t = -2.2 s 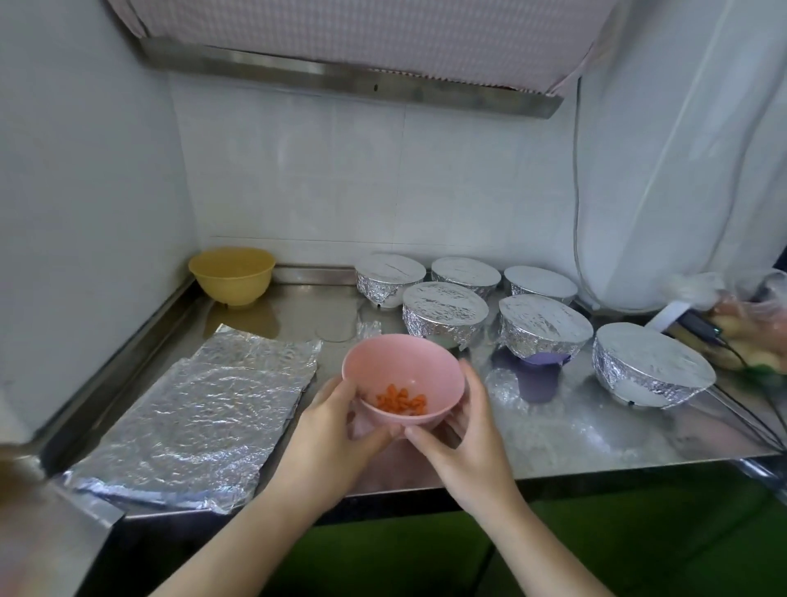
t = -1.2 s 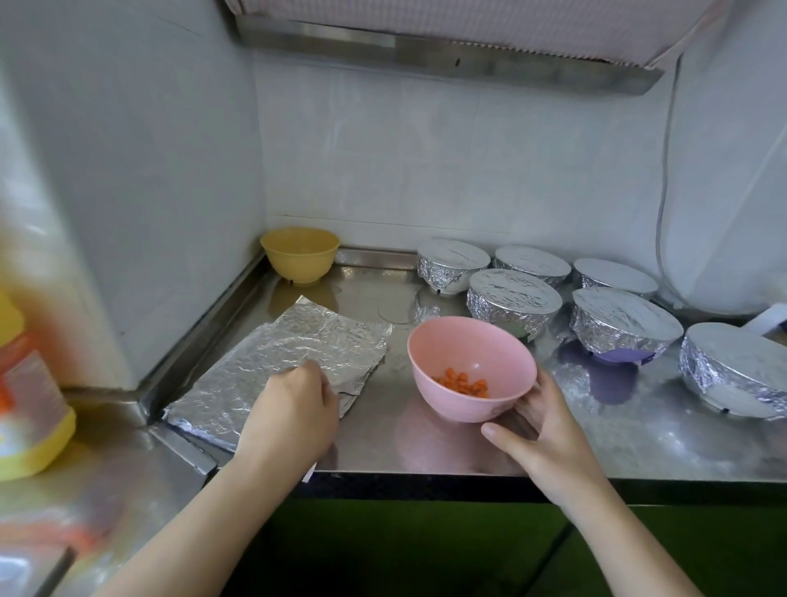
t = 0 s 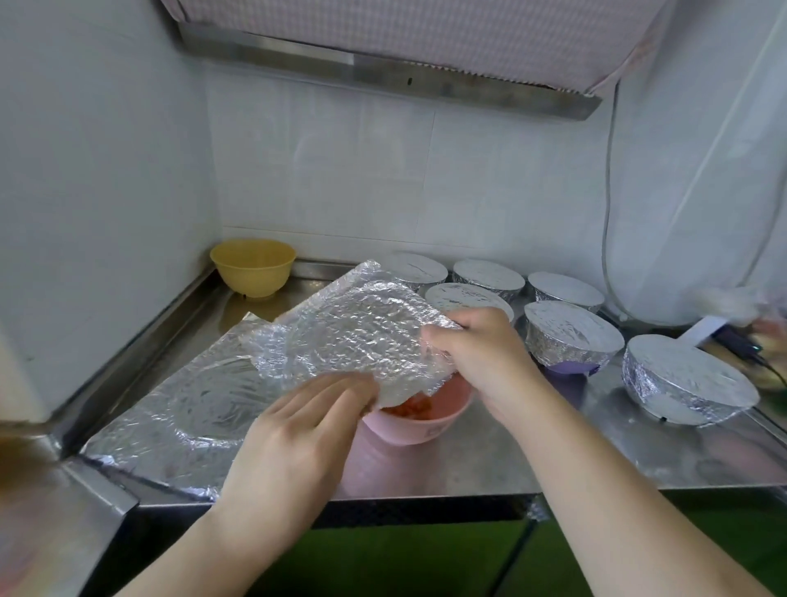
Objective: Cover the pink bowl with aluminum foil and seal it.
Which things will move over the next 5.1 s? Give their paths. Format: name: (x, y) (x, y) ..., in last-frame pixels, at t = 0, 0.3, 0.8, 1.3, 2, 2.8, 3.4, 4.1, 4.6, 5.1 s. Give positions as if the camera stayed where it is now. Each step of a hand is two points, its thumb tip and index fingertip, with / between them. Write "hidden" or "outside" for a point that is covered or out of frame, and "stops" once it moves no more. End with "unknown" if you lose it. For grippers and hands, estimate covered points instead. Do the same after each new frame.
crinkled aluminum foil sheet: (354, 338) (402, 356) (423, 375) (416, 382) (417, 395) (418, 399) (425, 396) (424, 401) (428, 396) (430, 406)
left hand: (347, 429)/(367, 402) (334, 419)/(368, 391) (325, 413)/(373, 352) (410, 354)/(388, 347) (410, 358)/(396, 328) (407, 352)/(395, 360) (410, 357)/(390, 358) (406, 371)/(380, 335) (415, 368)/(369, 327) (413, 368)/(381, 338)
right hand: (422, 332)/(440, 346) (475, 362)/(489, 390) (492, 369)/(501, 401) (422, 351)/(415, 336) (412, 346)/(403, 324) (421, 359)/(423, 327) (422, 350)/(422, 341) (402, 342)/(385, 332) (422, 344)/(425, 324) (411, 342)/(405, 331)

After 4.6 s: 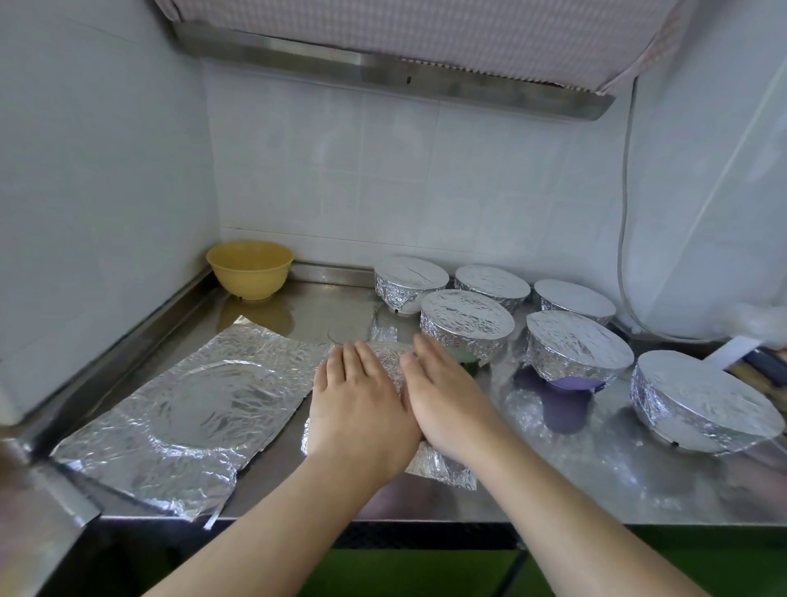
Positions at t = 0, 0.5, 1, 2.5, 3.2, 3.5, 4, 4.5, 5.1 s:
crinkled aluminum foil sheet: (408, 412) (410, 423) (406, 423) (387, 410) (395, 406) (394, 406) (395, 402) (396, 409) (403, 400)
left hand: (398, 381)/(353, 336) (396, 381)/(366, 347) (411, 367)/(412, 344) (371, 358)/(368, 336) (382, 363)/(375, 375) (357, 391)/(358, 400) (358, 390)/(359, 404) (356, 389)/(365, 398) (359, 360)/(366, 358)
right hand: (408, 355)/(414, 333) (396, 353)/(393, 341) (423, 365)/(406, 337) (400, 355)/(405, 370) (416, 369)/(419, 334) (420, 368)/(415, 350) (420, 373)/(428, 346) (410, 355)/(409, 349) (442, 358)/(439, 342)

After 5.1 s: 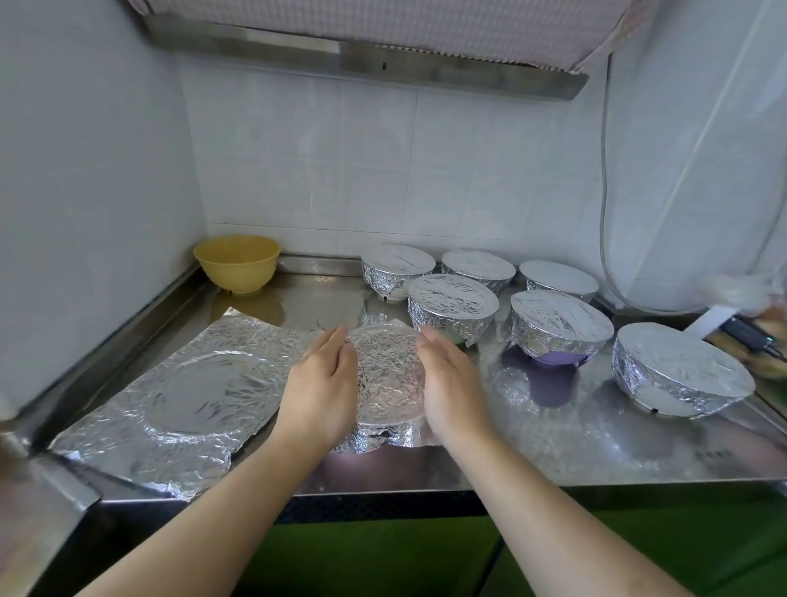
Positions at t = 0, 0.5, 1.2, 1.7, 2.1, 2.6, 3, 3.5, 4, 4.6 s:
crinkled aluminum foil sheet: (389, 379) (392, 379) (385, 384) (387, 378) (384, 377) (388, 378) (391, 380) (381, 379) (381, 387) (374, 385)
left hand: (344, 342)/(352, 341) (352, 340)/(349, 366) (371, 320)/(371, 342) (360, 319)/(364, 341) (340, 321)/(363, 320) (346, 324)/(351, 347) (340, 346)/(344, 364) (333, 339)/(340, 365) (366, 326)/(358, 358) (329, 323)/(359, 326)
right hand: (425, 337)/(422, 323) (419, 327)/(410, 329) (407, 335)/(405, 331) (409, 319)/(404, 341) (415, 316)/(416, 356) (424, 313)/(425, 361) (446, 326)/(439, 348) (431, 348)/(416, 363) (407, 331)/(416, 318) (423, 334)/(405, 351)

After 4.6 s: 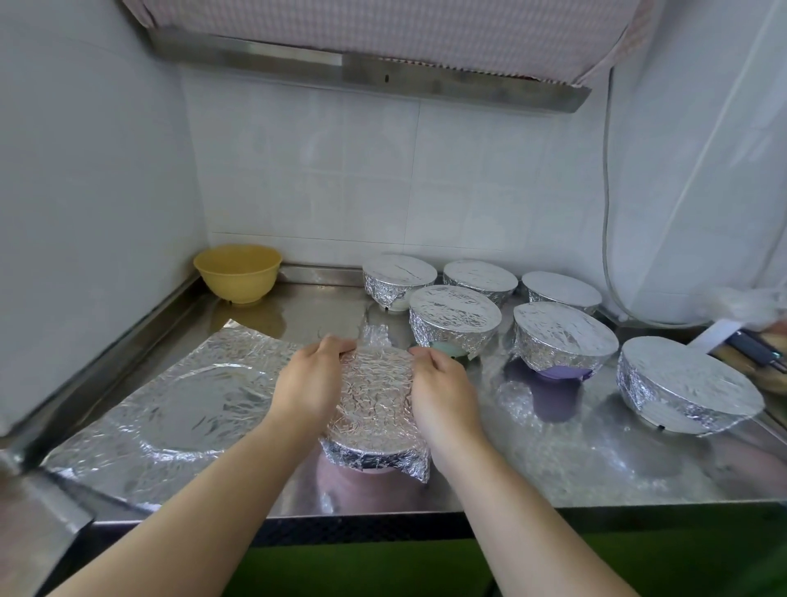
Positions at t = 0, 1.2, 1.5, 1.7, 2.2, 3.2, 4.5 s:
pink bowl: (373, 469) (361, 473) (376, 470) (376, 466) (383, 463) (390, 456) (397, 425)
crinkled aluminum foil sheet: (375, 401) (390, 409) (398, 406) (398, 405) (391, 401) (389, 399) (397, 394)
left hand: (330, 338)/(360, 340) (344, 354)/(361, 368) (368, 354)/(366, 363) (372, 345)/(372, 373) (353, 347)/(352, 377) (325, 369)/(339, 366) (409, 464)/(356, 363)
right hand: (425, 349)/(408, 366) (441, 373)/(426, 380) (429, 350)/(417, 373) (452, 348)/(437, 359) (434, 352)/(418, 374) (443, 368)/(434, 357) (404, 463)/(434, 368)

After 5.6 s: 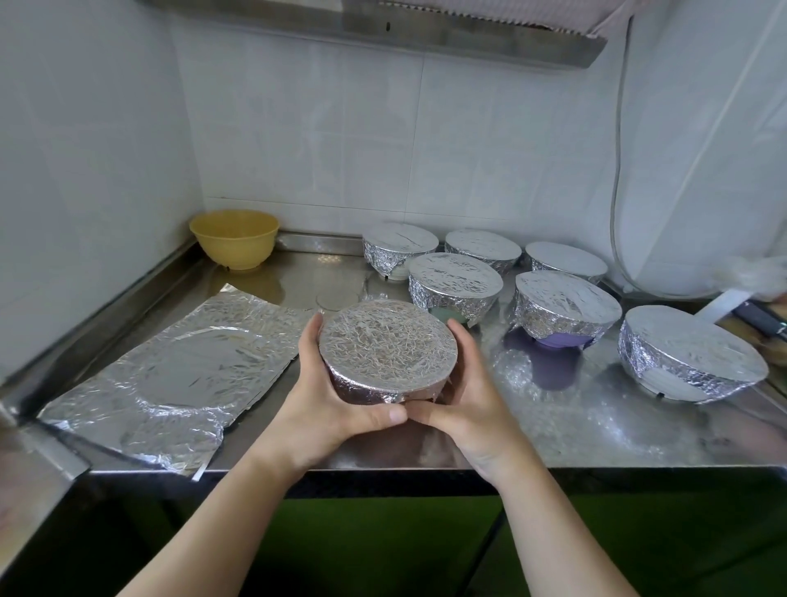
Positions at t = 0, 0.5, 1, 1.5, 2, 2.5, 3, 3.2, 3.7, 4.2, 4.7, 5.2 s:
pink bowl: (387, 382) (389, 381) (388, 378) (390, 382) (390, 378) (394, 380) (392, 401) (391, 402) (377, 396) (366, 396) (359, 389) (355, 384)
crinkled aluminum foil sheet: (387, 347) (389, 346) (388, 345) (390, 346) (390, 346) (394, 348) (394, 348) (393, 349) (387, 340) (375, 334) (369, 326) (364, 324)
left hand: (404, 414)/(322, 309) (406, 412)/(322, 312) (406, 409)/(328, 313) (407, 404)/(324, 313) (402, 411)/(355, 325) (408, 409)/(365, 322) (350, 338)/(332, 304) (349, 345)/(330, 312) (350, 383)/(345, 377) (350, 377)/(350, 370) (345, 371)/(345, 364) (345, 366)/(351, 359)
right hand: (395, 416)/(441, 325) (406, 410)/(434, 334) (409, 404)/(432, 331) (428, 375)/(444, 329) (410, 403)/(435, 333) (390, 409)/(425, 332) (436, 350)/(442, 319) (445, 344)/(437, 326) (372, 390)/(377, 391) (378, 384)/(392, 381) (375, 372)/(384, 377) (397, 366)/(391, 371)

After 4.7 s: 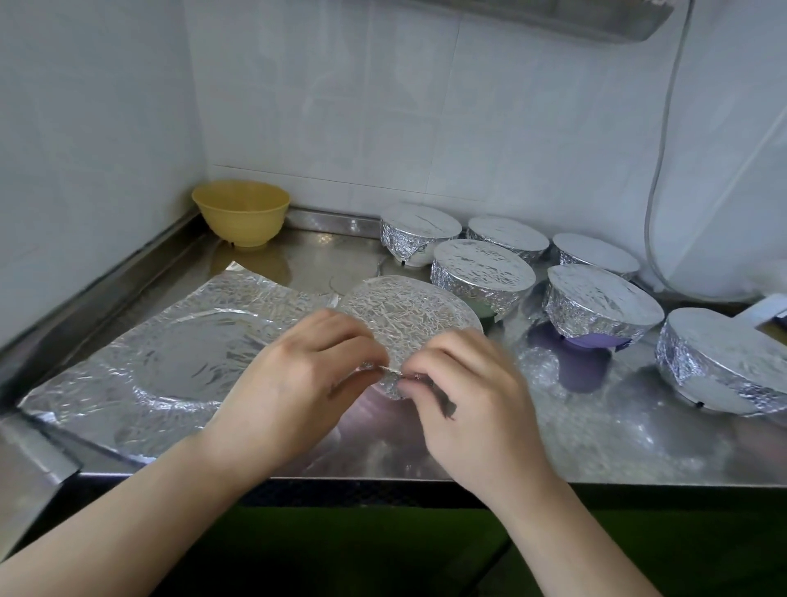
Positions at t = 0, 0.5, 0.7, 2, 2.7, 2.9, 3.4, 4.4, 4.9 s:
pink bowl: (393, 391) (388, 385) (386, 380) (397, 384) (401, 380) (398, 384) (400, 393) (414, 412) (421, 396)
crinkled aluminum foil sheet: (406, 320) (399, 317) (401, 321) (398, 341) (402, 344) (398, 347) (400, 348) (419, 360) (423, 355)
left hand: (377, 370)/(377, 362) (376, 363)/(383, 356) (379, 375)/(371, 302) (401, 428)/(340, 287) unknown
right hand: (411, 372)/(421, 379) (433, 366)/(428, 372) (427, 381)/(446, 329) (413, 420)/(477, 311) (409, 421)/(474, 304) (427, 410)/(473, 301) (406, 429)/(473, 291) (434, 436)/(488, 291) (451, 431)/(510, 297)

